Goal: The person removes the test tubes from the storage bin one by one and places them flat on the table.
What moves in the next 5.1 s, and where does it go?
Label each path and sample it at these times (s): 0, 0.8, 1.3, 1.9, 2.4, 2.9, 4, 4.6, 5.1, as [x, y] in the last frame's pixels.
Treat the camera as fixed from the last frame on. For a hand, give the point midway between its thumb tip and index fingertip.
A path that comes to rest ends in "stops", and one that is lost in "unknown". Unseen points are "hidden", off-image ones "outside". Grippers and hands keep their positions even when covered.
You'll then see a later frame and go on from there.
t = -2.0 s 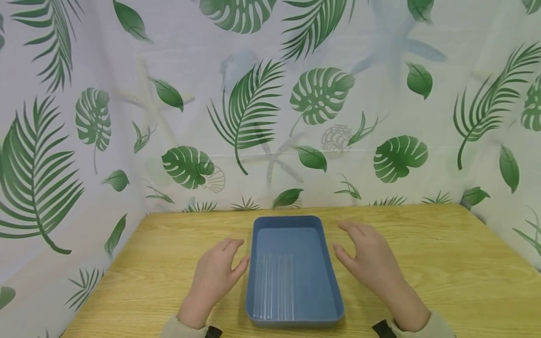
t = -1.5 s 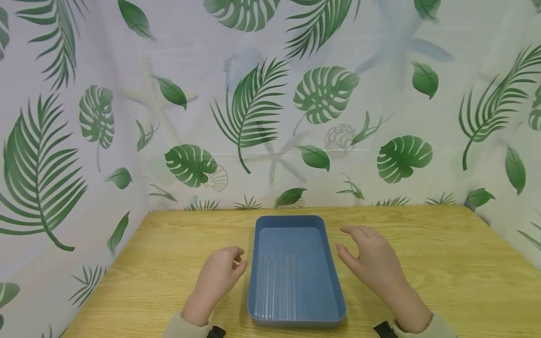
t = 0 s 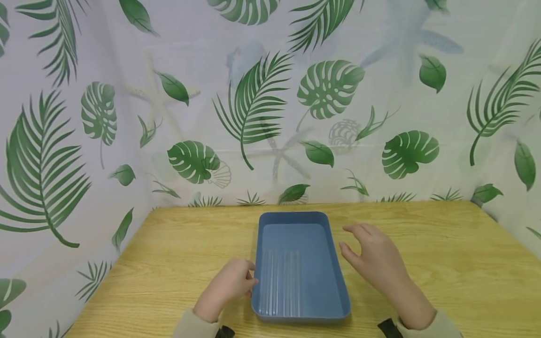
clear test tube: [296, 283] [296, 283] [296, 283] [296, 283] [296, 283] [292, 281] [295, 277] [301, 274] [316, 269]
left hand: [267, 267] [266, 259] stops
right hand: [345, 231] [325, 239] [314, 253] [306, 268] [303, 266] [300, 266] [301, 260] [307, 260] [318, 254]

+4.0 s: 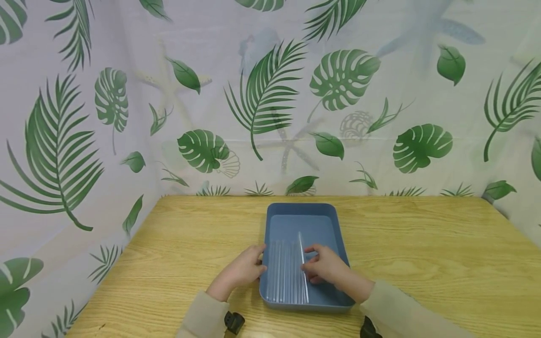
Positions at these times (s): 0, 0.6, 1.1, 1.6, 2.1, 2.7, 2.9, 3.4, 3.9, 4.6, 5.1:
clear test tube: [303, 268] [309, 265] [324, 261] [344, 257] [360, 259] [356, 259] [353, 260] stops
right hand: [309, 252] [315, 251] [327, 246] [346, 242] [360, 243] [357, 244] stops

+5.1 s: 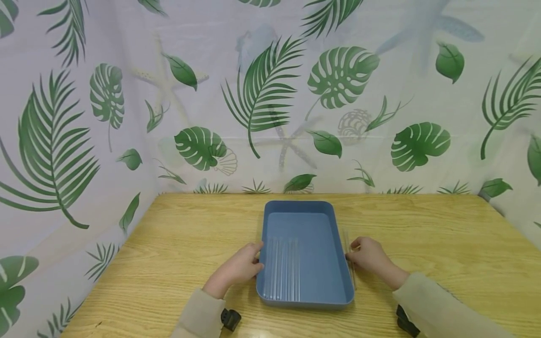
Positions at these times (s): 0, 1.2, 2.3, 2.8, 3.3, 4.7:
right hand: [352, 245] [352, 245] [351, 237] [347, 236] [338, 236] [313, 256]

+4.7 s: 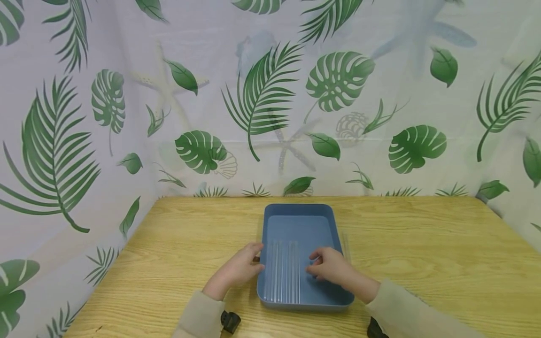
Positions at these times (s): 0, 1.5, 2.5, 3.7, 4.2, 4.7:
right hand: [313, 257] [305, 259] [300, 260] [296, 257] [299, 255] [305, 252]

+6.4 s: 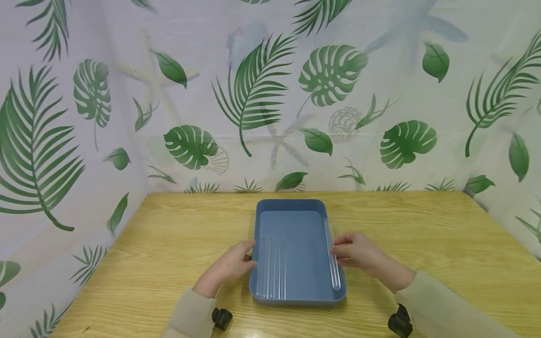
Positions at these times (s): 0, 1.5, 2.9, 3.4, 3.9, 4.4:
clear test tube: [332, 253] [353, 256] stops
right hand: [334, 242] [354, 244] stops

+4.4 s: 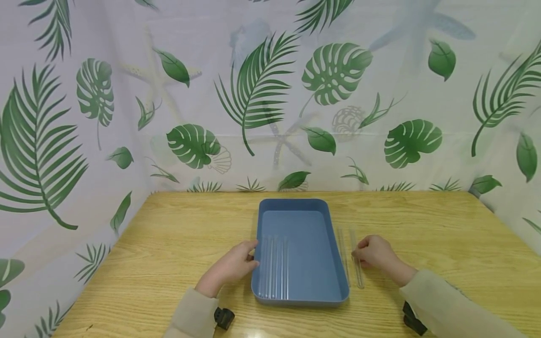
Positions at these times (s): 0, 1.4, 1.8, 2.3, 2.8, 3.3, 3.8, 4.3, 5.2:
right hand: [357, 245] [359, 245] [360, 245] [362, 240] [356, 234] [343, 233] [329, 235] [318, 238] [306, 252]

